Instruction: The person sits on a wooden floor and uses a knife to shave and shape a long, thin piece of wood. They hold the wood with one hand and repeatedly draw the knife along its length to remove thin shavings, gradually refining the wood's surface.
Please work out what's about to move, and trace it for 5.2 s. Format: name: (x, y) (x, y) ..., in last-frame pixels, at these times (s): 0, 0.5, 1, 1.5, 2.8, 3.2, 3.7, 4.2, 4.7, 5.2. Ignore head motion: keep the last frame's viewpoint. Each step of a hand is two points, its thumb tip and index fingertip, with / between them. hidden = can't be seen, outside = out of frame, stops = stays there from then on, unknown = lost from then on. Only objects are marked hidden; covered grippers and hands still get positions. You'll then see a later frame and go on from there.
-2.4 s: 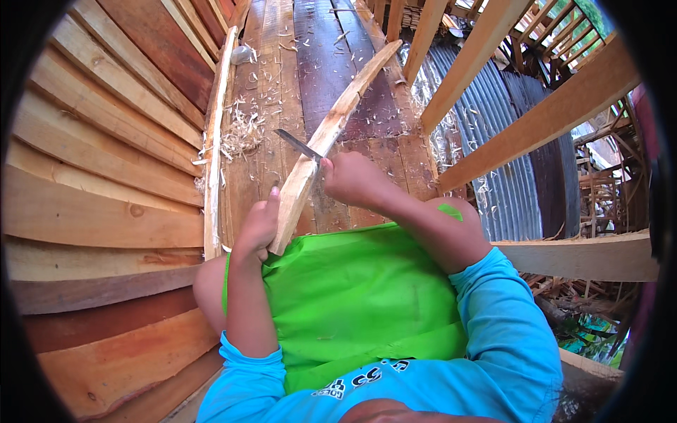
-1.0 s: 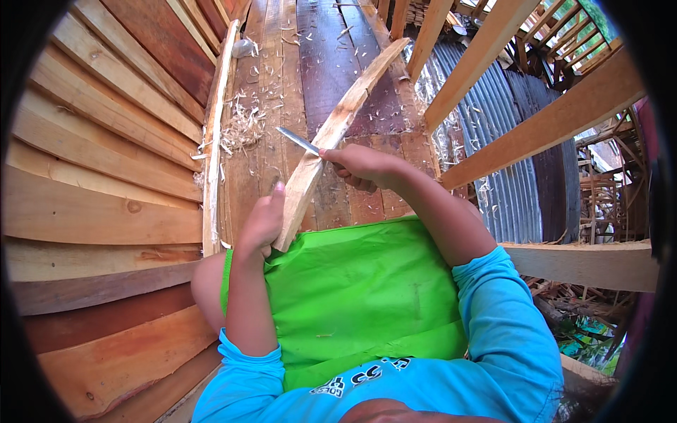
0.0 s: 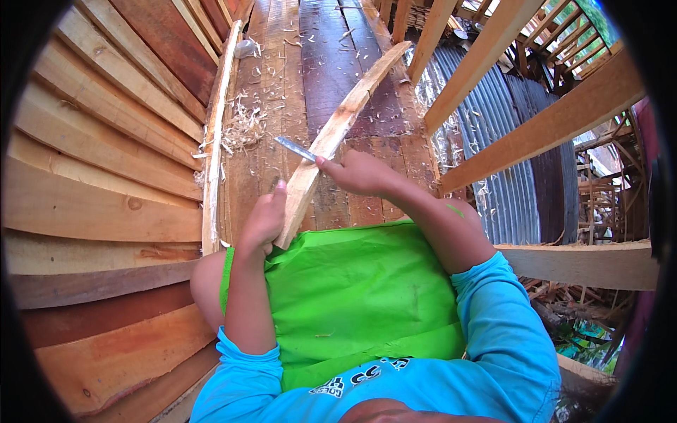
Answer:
long pale wooden stick: (334, 130) (334, 129) (335, 130) (334, 131) (331, 135) (332, 135) (332, 133) (340, 124) (336, 129) (331, 149)
knife with dark handle: (309, 155) (307, 159) (301, 166) (299, 172) (281, 197) (279, 198) (322, 107) (388, 22) (269, 14) (220, 100)
thin wood sliver: hidden hidden hidden hidden hidden (302, 172) (321, 147) (277, 164) (233, 184) (233, 184)
left hand: (281, 183)/(292, 210) (283, 183)/(292, 207) (283, 182)/(293, 213) (281, 184)/(288, 209) (282, 180)/(298, 200) (283, 179)/(299, 197) (285, 180)/(300, 200) (294, 175)/(307, 196) (294, 173)/(308, 190) (303, 179)/(311, 194)
right hand: (318, 160)/(350, 184) (318, 161)/(352, 191) (311, 169)/(344, 202) (308, 176)/(340, 205) (290, 205)/(318, 224) (291, 198)/(336, 219) (333, 126)/(350, 156) outside/(335, 38) (263, 23)/(263, 39) (217, 119)/(238, 123)

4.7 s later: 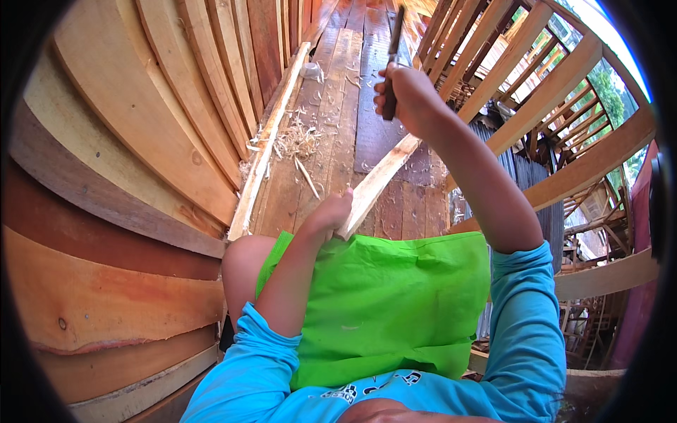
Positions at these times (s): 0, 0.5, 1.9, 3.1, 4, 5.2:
long pale wooden stick: (390, 164) (384, 178) (397, 168) (387, 169) (383, 167) (373, 165)
knife with dark handle: (392, 61) (312, 105) (302, 129) (416, 142) (412, 134) (389, 148)
left hand: (349, 188)/(350, 207) (356, 195)/(353, 211) (380, 213)/(381, 213) (344, 194)/(346, 220) (339, 195)/(343, 218) (326, 190)/(317, 220)
right hand: (386, 66)/(380, 77) (303, 120)/(319, 130) (300, 151)/(311, 154) (412, 160)/(413, 168) (399, 151)/(402, 161) (389, 158)/(397, 184)

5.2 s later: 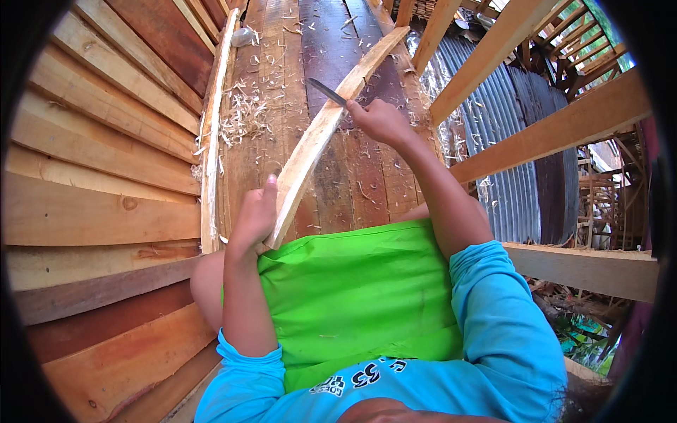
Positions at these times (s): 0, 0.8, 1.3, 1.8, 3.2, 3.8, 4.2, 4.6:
long pale wooden stick: (323, 127) (325, 130) (325, 130) (328, 130) (330, 130) (331, 133) (337, 128) (340, 136)
knife with dark handle: (338, 99) (328, 109) (351, 96) (348, 101) (343, 102) (318, 127) (350, 101) (328, 108)
left hand: (272, 178)/(275, 211) (275, 180)/(293, 204) (277, 180)/(293, 202) (277, 182)/(290, 207) (283, 181)/(302, 200) (287, 178)/(307, 197) (288, 180)/(307, 198) (291, 184)/(306, 209)
right hand: (340, 112)/(362, 140) (348, 114)/(364, 132) (366, 104)/(375, 125) (364, 100)/(373, 124) (356, 109)/(364, 131) (352, 114)/(361, 136) (361, 103)/(368, 128) (335, 121)/(361, 144)

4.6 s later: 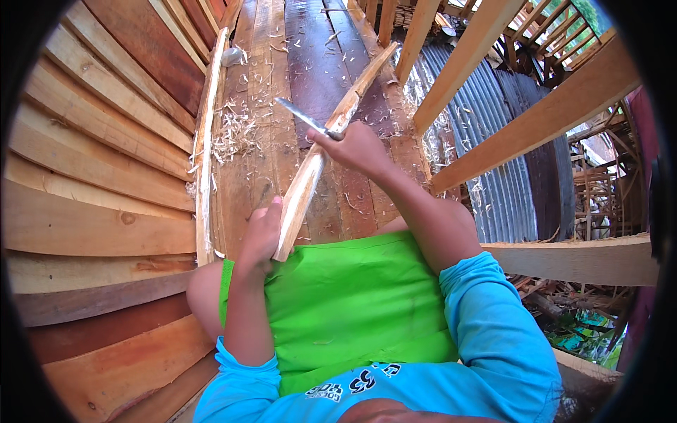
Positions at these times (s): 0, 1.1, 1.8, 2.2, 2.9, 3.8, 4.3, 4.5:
long pale wooden stick: (323, 148) (311, 142) stops
knife with dark handle: (311, 123) (294, 171) (289, 181) (291, 180) (289, 182) (287, 182) (326, 130) (298, 159)
left hand: (279, 196)/(294, 219) (266, 195)/(285, 210) (265, 198)/(277, 213) (267, 198)/(278, 212) (262, 199)/(275, 218) (266, 197)/(278, 222) (274, 197)/(291, 215) (273, 198)/(292, 214)
right hand: (318, 135)/(345, 156) (316, 177)/(332, 177) (308, 171)/(326, 180) (312, 171)/(335, 190) (317, 159)/(332, 177) (323, 152)/(340, 174) (343, 126)/(354, 146) (335, 131)/(348, 151)

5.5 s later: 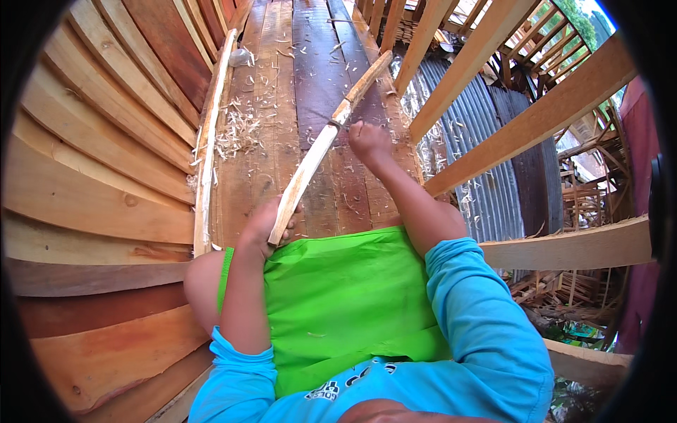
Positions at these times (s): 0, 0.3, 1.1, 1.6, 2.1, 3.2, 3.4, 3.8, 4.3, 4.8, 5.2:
knife with dark handle: (334, 124) (321, 138) (333, 126) (340, 124) (343, 116) (353, 105) (340, 113) (337, 110) (305, 157) (293, 168) (313, 136)
left hand: (281, 196)/(295, 210) (284, 200)/(294, 212) (287, 198)/(296, 209) (289, 195)/(299, 206) (291, 195)/(302, 208) (280, 196)/(295, 214) (276, 201)/(294, 220) (283, 197)/(300, 211) (292, 186)/(305, 199) stops
right hand: (350, 127)/(352, 148) (337, 137)/(344, 154) (346, 128)/(352, 143) (352, 129)/(355, 145) (360, 121)/(361, 139) (354, 107)/(363, 133) (334, 116)/(348, 138) (331, 113)/(336, 131) (329, 142)/(341, 165) (326, 144)/(338, 165) (333, 129)/(342, 150)

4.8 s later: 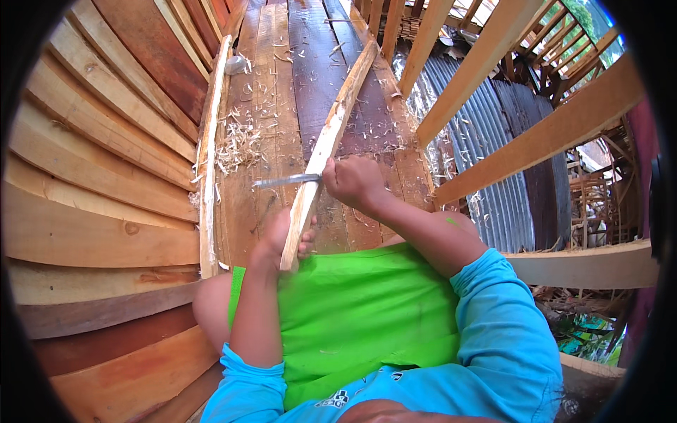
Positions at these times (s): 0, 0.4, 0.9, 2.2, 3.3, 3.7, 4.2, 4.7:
knife with dark handle: (301, 179) (322, 144) (331, 127) (314, 144) (336, 118) (332, 121) (337, 119) (340, 110)
left hand: (300, 203)/(314, 219) (300, 202)/(313, 218) (302, 207)/(314, 222) (293, 208)/(307, 225) (297, 216)/(310, 231) stops
right hand: (336, 152)/(349, 173) (343, 136)/(353, 157) (348, 130)/(356, 151) (335, 137)/(344, 156) (351, 120)/(355, 142) (346, 124)/(348, 149) (351, 122)/(351, 142) (364, 107)/(370, 125)

